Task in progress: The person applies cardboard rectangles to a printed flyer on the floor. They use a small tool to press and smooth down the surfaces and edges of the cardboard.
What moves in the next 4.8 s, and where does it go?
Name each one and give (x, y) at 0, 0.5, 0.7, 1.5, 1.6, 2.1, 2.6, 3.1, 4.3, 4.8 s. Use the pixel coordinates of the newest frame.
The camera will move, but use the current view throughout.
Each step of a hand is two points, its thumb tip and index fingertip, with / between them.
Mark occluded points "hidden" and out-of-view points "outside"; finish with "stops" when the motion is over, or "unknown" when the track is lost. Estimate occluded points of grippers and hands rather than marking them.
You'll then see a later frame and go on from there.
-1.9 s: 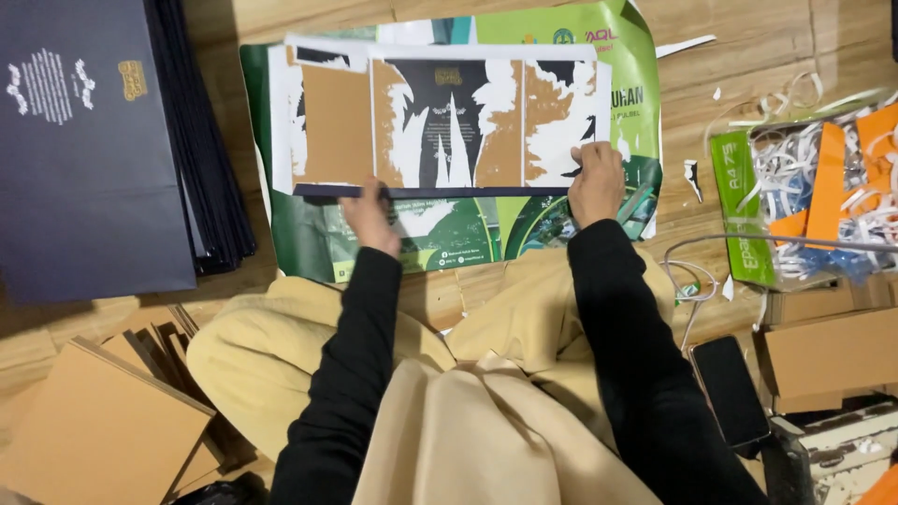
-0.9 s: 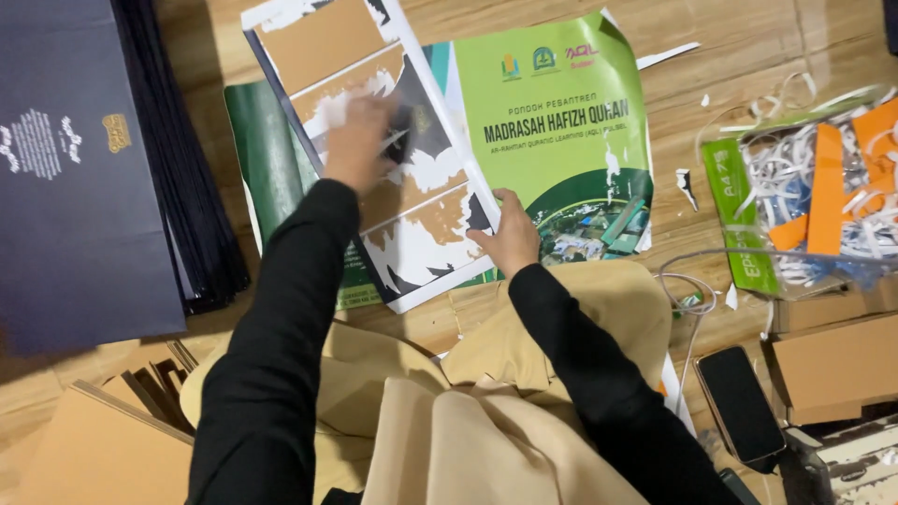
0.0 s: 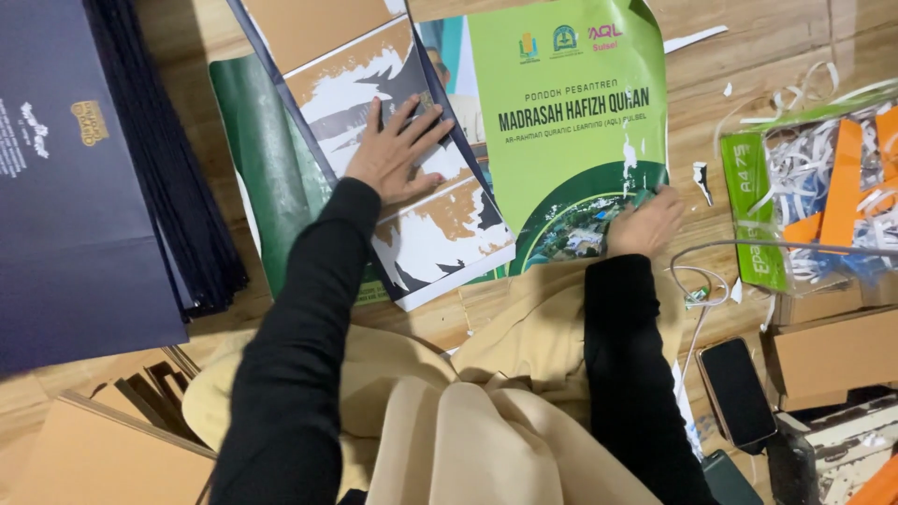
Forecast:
small green smoothing tool: (643, 201) (469, 136) (479, 178) (483, 171) (467, 152) (471, 197) (453, 113) (446, 64) outside outside
left hand: (446, 180)/(452, 120) (444, 168)/(452, 118) (440, 163)/(451, 118) (438, 158)/(452, 119) (437, 157)/(451, 118) (436, 139)/(448, 90) (403, 90)/(420, 58) (396, 84)/(409, 60) (406, 96)/(415, 47) (409, 97)/(418, 49)
right hand: (632, 210)/(657, 192) (477, 143)/(469, 119) (485, 183)/(479, 166) (492, 179)/(492, 171) (474, 159)/(470, 145) (468, 201)/(472, 191) (451, 125)/(457, 117) (429, 79)/(443, 60) outside outside

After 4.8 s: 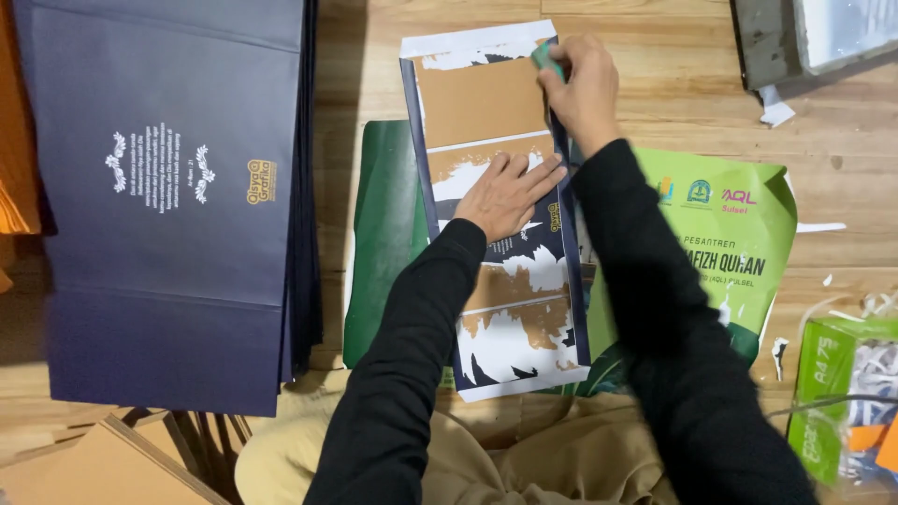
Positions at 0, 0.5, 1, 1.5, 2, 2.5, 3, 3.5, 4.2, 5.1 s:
navy cover lined with cardboard: (497, 213) (496, 212) (495, 212) (496, 221) (489, 219) (511, 227) (521, 277) (512, 279) (500, 273) (490, 261)
small green smoothing tool: (544, 58) (547, 56) (552, 135) (557, 330) (653, 329) (646, 333) (646, 333) (646, 333) (650, 227) (612, 319)
left hand: (535, 205)/(563, 169) (534, 206)/(565, 171) (520, 196)/(537, 155) (520, 275)/(553, 205) (428, 251)/(400, 239) (483, 254)/(456, 240) (532, 354)/(531, 349) (664, 330)/(726, 340) (629, 363)/(656, 319) (614, 325)/(673, 300)
right hand: (545, 72)/(555, 60) (549, 70)/(557, 58) (567, 154)/(572, 146) (572, 362)/(569, 347) (648, 363)/(683, 359) (592, 361)/(590, 369) (628, 346)/(674, 307) (629, 327)/(653, 306) (665, 260)/(684, 247) (631, 353)/(642, 339)

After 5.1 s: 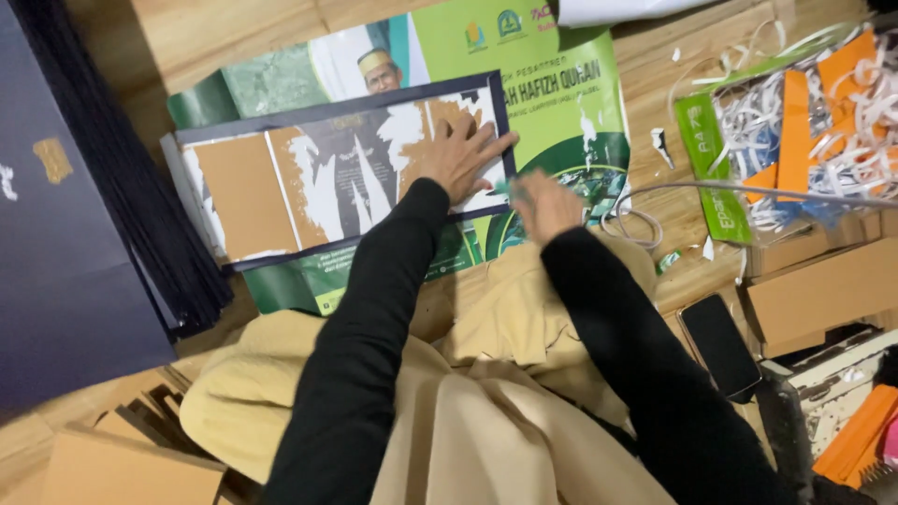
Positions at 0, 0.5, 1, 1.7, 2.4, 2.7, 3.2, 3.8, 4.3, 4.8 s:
navy cover lined with cardboard: (344, 171) (339, 170) (458, 48) (349, 197) (352, 198) (351, 198) (349, 200) (356, 192) (350, 203) (368, 209)
small green smoothing tool: (502, 188) (588, 183) (572, 172) (543, 153) (475, 78) (500, 154) (515, 187) (476, 125) (428, 82) (570, 167)
left hand: (488, 186)/(517, 135) (497, 171)/(501, 158) (316, 28)/(280, 11) (476, 166)/(497, 132) (498, 193)/(494, 140) (487, 179)/(490, 146) (482, 178)/(495, 144) (471, 156)/(428, 99) (440, 156)/(403, 111) (370, 180)/(336, 133)
right hand: (515, 205)/(518, 188) (575, 190)/(616, 179) (700, 158)/(605, 128) (489, 167)/(493, 150) (476, 91)/(478, 74) (502, 165)/(510, 154) (510, 203)/(520, 186) (479, 141)/(482, 120) (430, 98)/(434, 81) (543, 167)/(595, 127)

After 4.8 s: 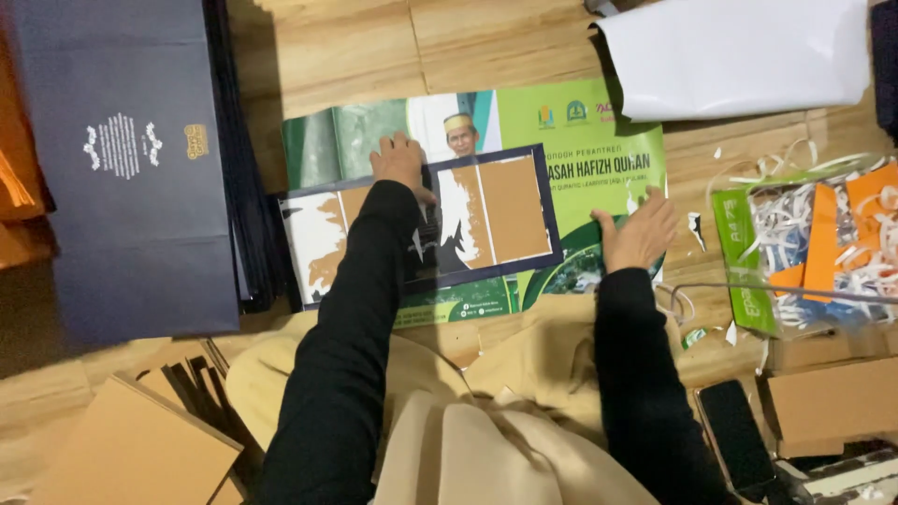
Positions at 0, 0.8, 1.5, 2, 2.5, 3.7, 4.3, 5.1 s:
navy cover lined with cardboard: (421, 227) (466, 172) (349, 220) (151, 159) (138, 155) stops
small green smoothing tool: (619, 222) (612, 260) hidden hidden hidden hidden hidden hidden
white-backed cover sheet: (737, 56) (737, 56) (737, 56) (737, 56) (737, 56) outside (477, 185) (481, 207)
left hand: (433, 201)/(413, 155) (422, 269)/(420, 261) unknown
right hand: (594, 218)/(649, 191) (460, 330)/(441, 306) (405, 254)/(418, 250) (212, 135)/(213, 112) (721, 104)/(750, 95) outside (587, 230)/(604, 229) (588, 252)/(617, 234)

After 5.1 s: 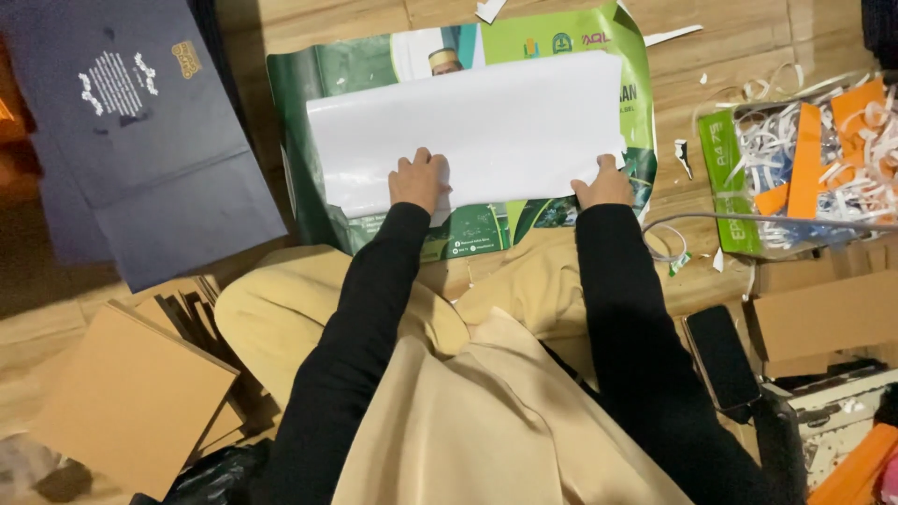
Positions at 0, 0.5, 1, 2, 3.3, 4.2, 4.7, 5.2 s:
wide brown cardboard panel: (133, 401) (133, 401) (133, 401) (133, 401) (133, 401) (138, 386) outside (483, 131)
left hand: (445, 190)/(437, 168) (437, 137)/(446, 114) (430, 145)/(434, 115) (450, 189)/(445, 115) (361, 252)/(359, 240) (221, 409)/(147, 402) outside (412, 130)/(406, 126)
right hand: (575, 181)/(603, 163) (434, 64)/(465, 69) (396, 82)/(390, 66) (545, 101)/(556, 41) (637, 186)/(645, 176) (529, 182)/(534, 166) (528, 167)/(520, 158) (535, 136)/(539, 121)

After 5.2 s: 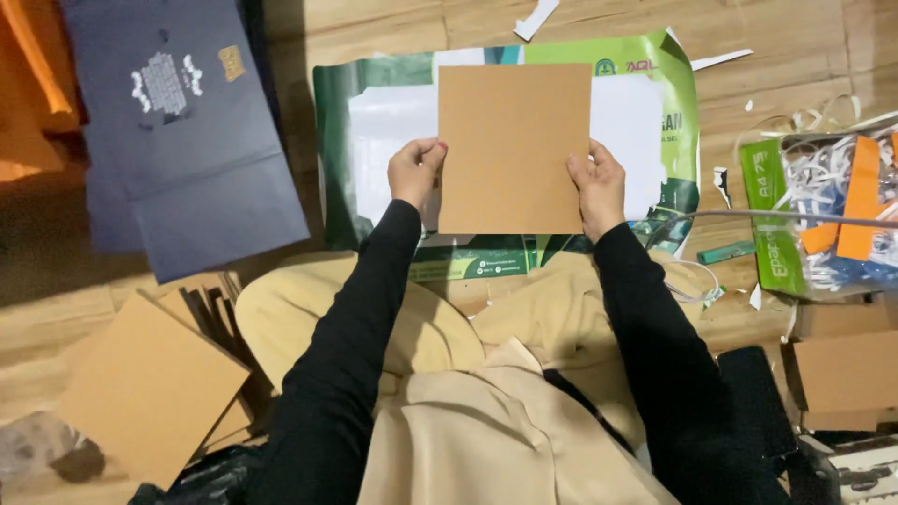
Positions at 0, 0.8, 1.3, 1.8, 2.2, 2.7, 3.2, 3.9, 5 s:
wide brown cardboard panel: (514, 149) (549, 145) (516, 150) (513, 150) stops
narrow brown cardboard pieces: (847, 373) (847, 373) (847, 373) (847, 373) (847, 373) (847, 373) (847, 373) (847, 373) (586, 118)
left hand: (443, 143)/(437, 139) (434, 121)/(428, 91) (446, 178)/(441, 124) (444, 184)/(438, 126) (441, 191)/(437, 127) (443, 188)/(440, 127) (444, 185)/(442, 128) (440, 190)/(436, 146) (372, 183)/(373, 170)
right hand: (568, 157)/(572, 142) (605, 134)/(613, 117) (567, 143)/(582, 127) (562, 143)/(580, 120) (561, 145)/(574, 122) (562, 150)/(578, 128) (560, 151)/(578, 128) (889, 236)/outside (632, 129)/(650, 120)

